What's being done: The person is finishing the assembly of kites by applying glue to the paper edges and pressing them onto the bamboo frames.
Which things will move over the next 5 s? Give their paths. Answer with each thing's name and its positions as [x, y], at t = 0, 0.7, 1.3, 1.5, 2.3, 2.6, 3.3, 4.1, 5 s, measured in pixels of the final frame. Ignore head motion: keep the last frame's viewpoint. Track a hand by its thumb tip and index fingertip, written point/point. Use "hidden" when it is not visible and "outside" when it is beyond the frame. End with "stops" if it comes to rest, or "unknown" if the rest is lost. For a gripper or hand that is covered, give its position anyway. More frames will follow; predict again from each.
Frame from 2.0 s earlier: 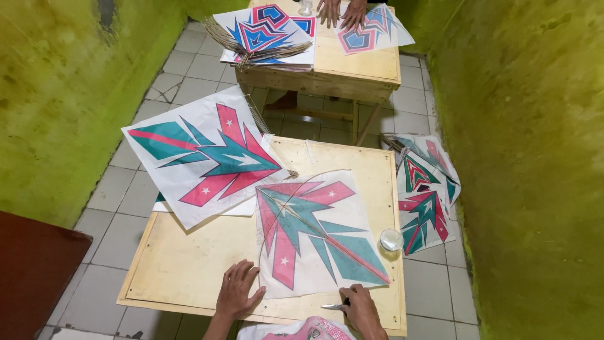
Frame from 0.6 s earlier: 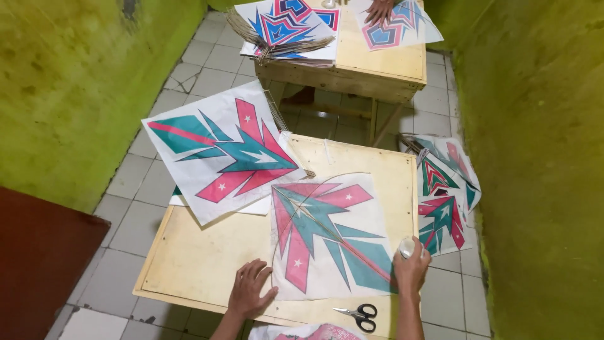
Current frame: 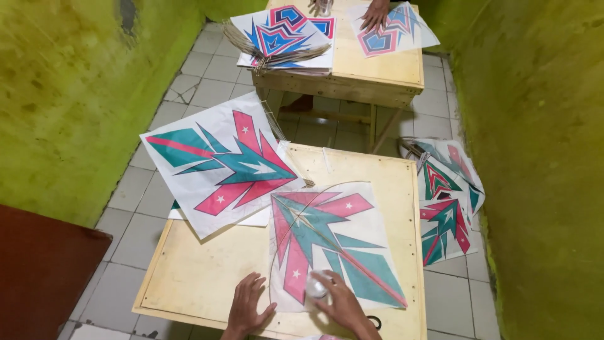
small clear glue jar: [318, 286] [313, 299] [310, 301] [308, 302] [305, 304] [304, 305] [257, 270] stops
left hand: [275, 303]/[265, 279] [319, 315]/[311, 284] [306, 313]/[306, 288] [313, 315]/[305, 289] [299, 317]/[302, 290] [304, 317]/[300, 292] [267, 277]/[246, 265] [285, 300]/[275, 283] [297, 294]/[296, 281]
right hand: [313, 303]/[311, 274] [321, 321]/[314, 305] [303, 321]/[307, 310] [300, 323]/[307, 315] [297, 323]/[304, 309] [296, 325]/[301, 311] [303, 316]/[301, 284] [310, 306]/[312, 273] [292, 277]/[295, 262]

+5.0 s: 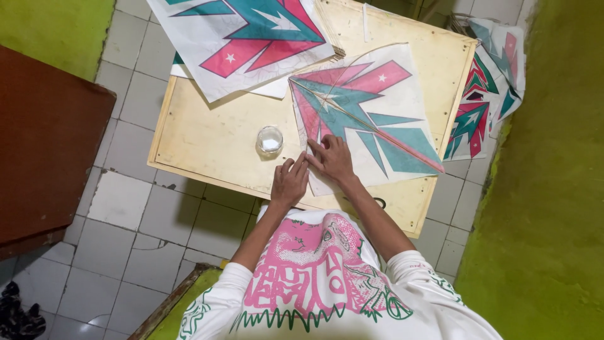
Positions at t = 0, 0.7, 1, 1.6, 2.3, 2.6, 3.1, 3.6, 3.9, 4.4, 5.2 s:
right hand: [305, 155]/[309, 141] [308, 156]/[308, 145] [309, 152]/[308, 144] [309, 154]/[307, 149] [305, 153]/[307, 141] [304, 153]/[308, 138] [306, 152]/[309, 137] [303, 161]/[304, 155] [303, 163]/[305, 158] [304, 155]/[304, 146] [302, 159]/[303, 150]

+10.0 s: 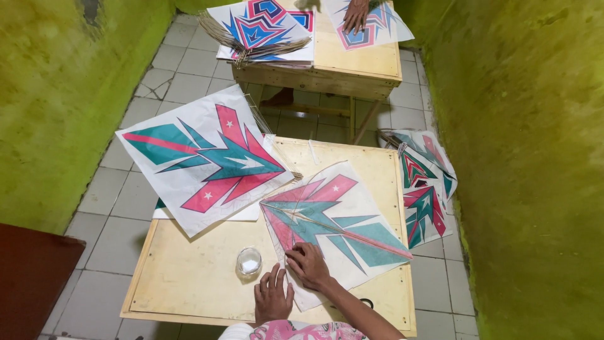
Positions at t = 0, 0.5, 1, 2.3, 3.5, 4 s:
right hand: [288, 260]/[287, 252] [285, 267]/[285, 265] [286, 264]/[288, 263] [286, 265]/[287, 256] [288, 262]/[287, 258] [287, 261]/[287, 250]

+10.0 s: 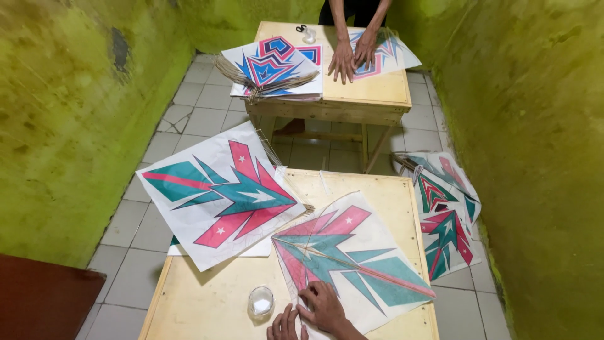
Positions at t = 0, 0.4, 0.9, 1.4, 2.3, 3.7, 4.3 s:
left hand: [305, 323]/[296, 306] [306, 324]/[292, 305] [294, 319]/[292, 304] [304, 328]/[290, 304] [301, 325]/[290, 305] stops
right hand: [297, 306]/[301, 294] [296, 306]/[300, 295] [297, 319]/[297, 313] [297, 318]/[295, 308] [298, 306]/[301, 303] [298, 307]/[300, 306] [299, 312]/[301, 304]

